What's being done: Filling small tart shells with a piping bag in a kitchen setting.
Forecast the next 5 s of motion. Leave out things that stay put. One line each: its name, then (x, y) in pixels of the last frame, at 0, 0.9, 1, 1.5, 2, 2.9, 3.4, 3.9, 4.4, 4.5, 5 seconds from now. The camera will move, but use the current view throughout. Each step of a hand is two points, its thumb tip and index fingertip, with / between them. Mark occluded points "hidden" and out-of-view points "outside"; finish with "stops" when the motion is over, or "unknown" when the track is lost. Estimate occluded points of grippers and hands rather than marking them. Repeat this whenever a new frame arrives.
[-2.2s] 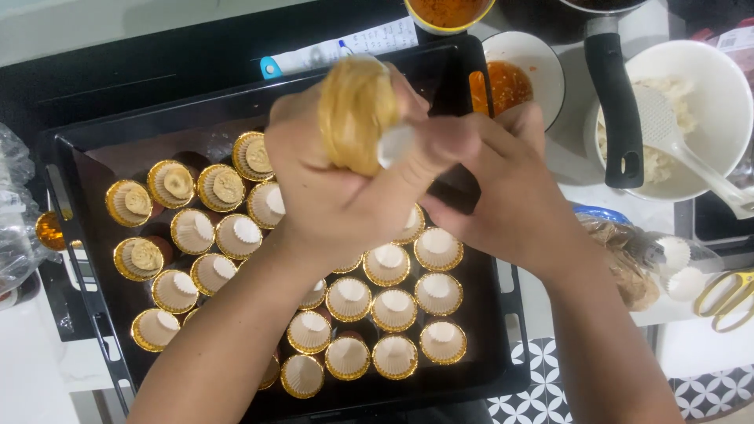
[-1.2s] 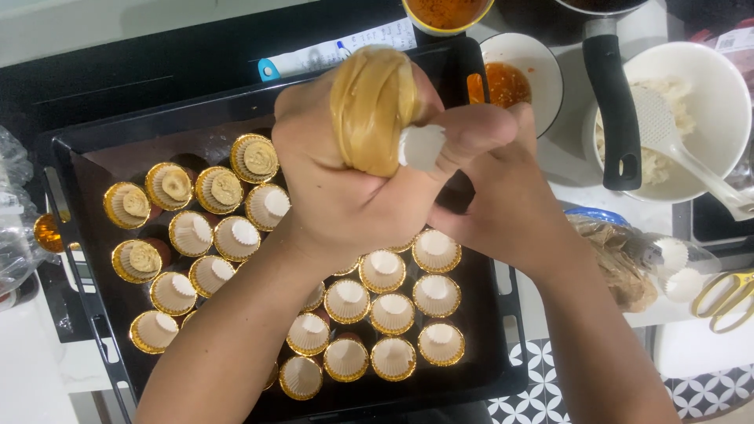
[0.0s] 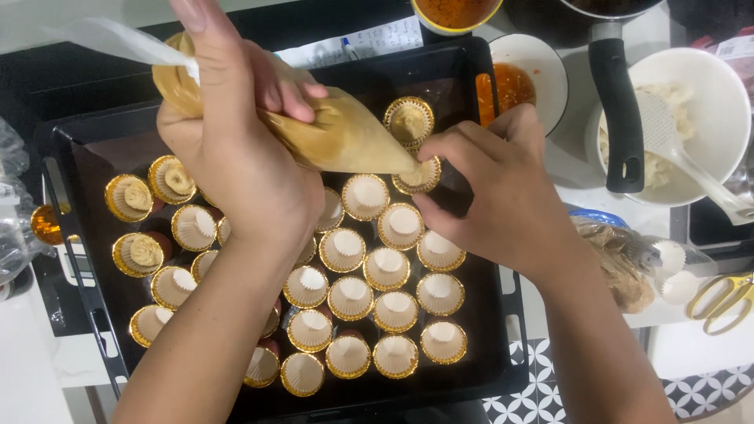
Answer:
piping bag of tan batter: (300, 127) (284, 162) (296, 164) (312, 165) (293, 158) (236, 163) (231, 180) (266, 180) (257, 181) (249, 181) (181, 171)
left hand: (206, 37)/(267, 104) (382, 178)/(339, 181) (378, 168)/(345, 177) (412, 180)/(386, 186) (401, 166)/(356, 164) (45, 71)/(157, 149) (330, 174)/(301, 183) (344, 191)/(322, 198) (357, 181)/(333, 176) (364, 186)/(355, 178) (164, 88)/(214, 150)
right hand: (417, 198)/(424, 160) (387, 233)/(370, 185) (379, 237)/(365, 189) (374, 236)/(371, 189) (373, 233)/(364, 182) (367, 231)/(369, 169) (360, 244)/(337, 186) (369, 243)/(344, 205) (356, 250)/(333, 191) (359, 251)/(333, 196) (347, 242)/(337, 184)

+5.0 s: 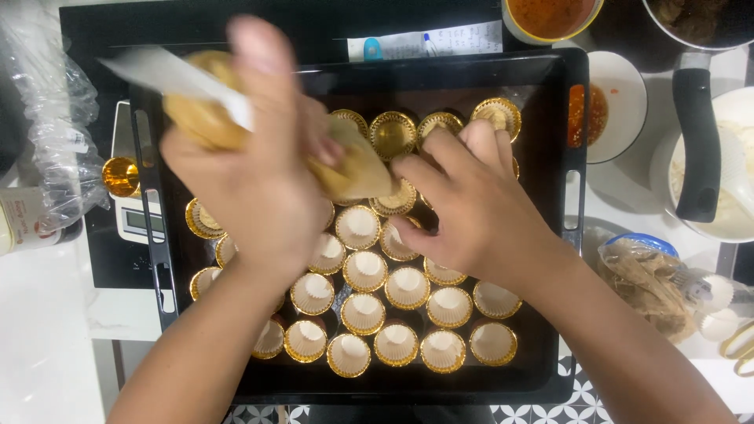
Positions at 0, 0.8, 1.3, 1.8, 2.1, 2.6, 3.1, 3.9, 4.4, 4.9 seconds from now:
piping bag of tan batter: (277, 135) (208, 141) (290, 172) (298, 170) (294, 170) (238, 150) (226, 145) outside hidden hidden
left hand: (286, 47)/(305, 118) (274, 126)/(288, 135) (393, 196)/(364, 178) (374, 185)/(355, 166) (388, 195)/(357, 176) (194, 41)/(238, 115) (58, 39)/(134, 54) outside unknown
right hand: (396, 230)/(399, 170) (383, 228)/(379, 163) (384, 233)/(362, 189) (391, 232)/(364, 187) (383, 229)/(359, 183) (371, 213)/(367, 172) (414, 204)/(395, 146) unknown

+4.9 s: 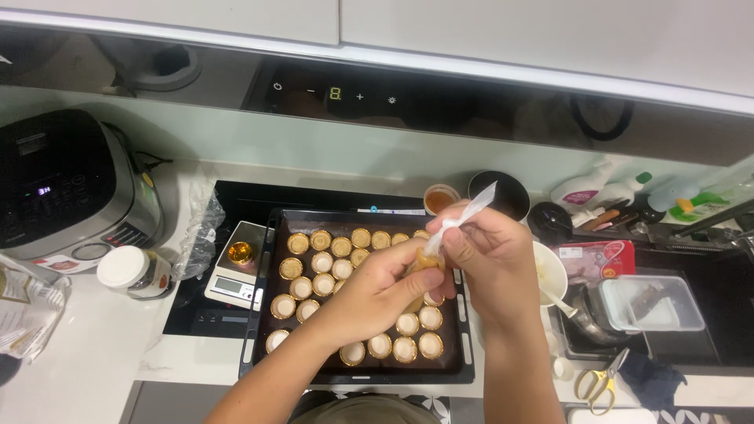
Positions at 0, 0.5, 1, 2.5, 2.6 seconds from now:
piping bag of tan batter: (424, 261) (430, 254) (435, 260) (410, 247) (390, 252)
left hand: (440, 277)/(449, 275) (440, 267)/(440, 280) (441, 266)/(452, 273) (407, 268)/(411, 255) (379, 279)/(382, 263)
right hand: (449, 232)/(436, 228) (455, 234)/(448, 222) (468, 224)/(457, 220) (433, 249)/(448, 202) (396, 270)/(386, 219)

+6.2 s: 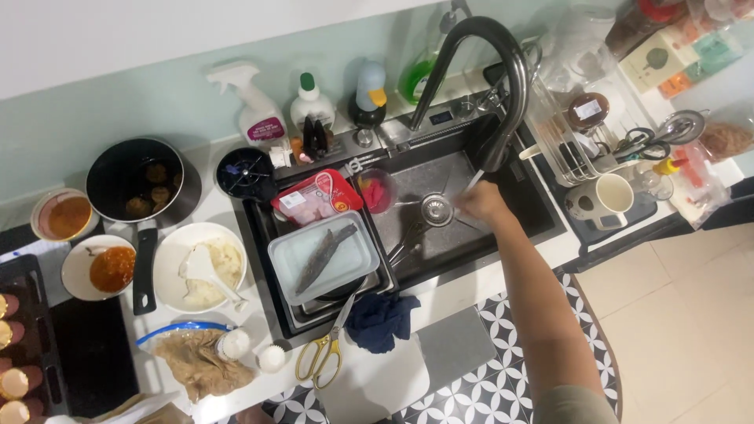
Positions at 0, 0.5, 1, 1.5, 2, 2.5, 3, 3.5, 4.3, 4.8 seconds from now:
piping bag of tan batter: hidden hidden outside outside (192, 404) (187, 405) (169, 409) outside outside outside
dark blue cloth: (381, 320) (381, 320) (381, 320) (381, 320) (381, 320) (381, 320) (381, 320) (381, 320) (381, 321) (372, 334)
right hand: (457, 199)/(459, 204) (454, 195)/(464, 191) (459, 194)/(465, 194) (458, 200)/(464, 202) (474, 193)/(468, 195) (469, 191)/(468, 191) (428, 199)/(424, 193) (436, 156)/(421, 151) (374, 328)/(403, 305) outside

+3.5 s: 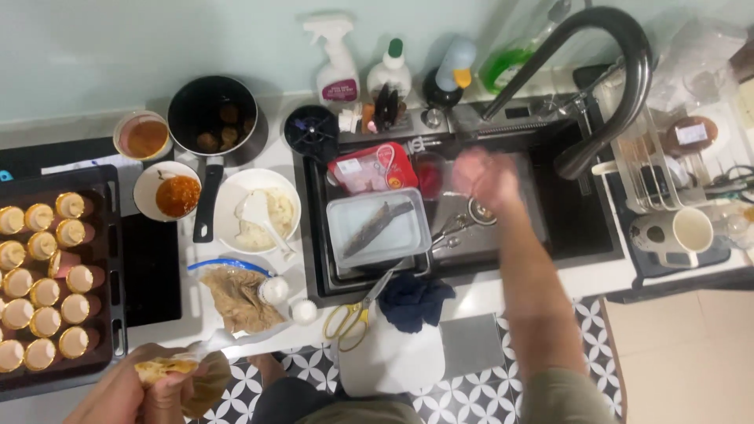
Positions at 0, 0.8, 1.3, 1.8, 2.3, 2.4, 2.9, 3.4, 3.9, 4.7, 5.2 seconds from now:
piping bag of tan batter: (179, 372) (173, 379) outside outside outside outside outside outside outside outside outside
left hand: (183, 373)/(188, 364) (171, 362)/(185, 368) (235, 422)/(251, 395) outside outside outside outside outside (30, 364)/(15, 341) outside outside
right hand: (501, 153)/(485, 144) (400, 315)/(433, 298) outside outside outside outside outside outside outside outside outside

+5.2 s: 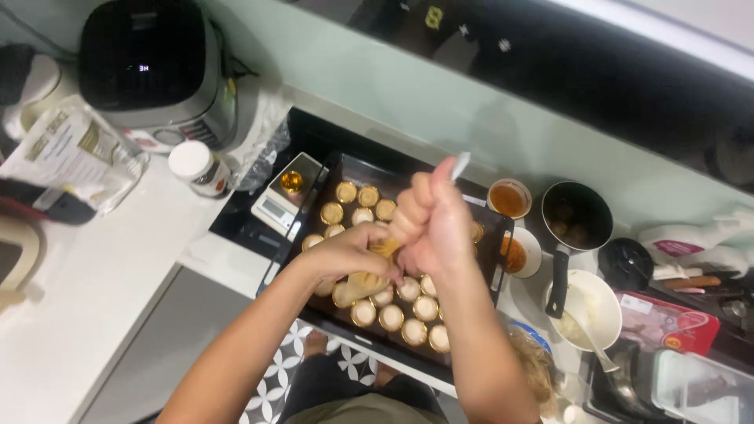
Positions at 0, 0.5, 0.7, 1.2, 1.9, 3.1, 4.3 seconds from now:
piping bag of tan batter: (375, 265) (364, 218) (389, 213) (391, 176) (363, 170) (378, 168) (356, 169)
left hand: (391, 277)/(404, 269) (369, 226)/(414, 207) (388, 240)/(401, 224) (398, 197)/(404, 190) (386, 171)/(385, 176) (395, 164)/(384, 188) (341, 124)/(342, 153)
right hand: (458, 159)/(436, 211) (448, 191)/(409, 191) (422, 215)/(397, 224) (384, 181)/(389, 183) (386, 220)/(390, 203) (377, 230)/(389, 199) (373, 227)/(383, 203)

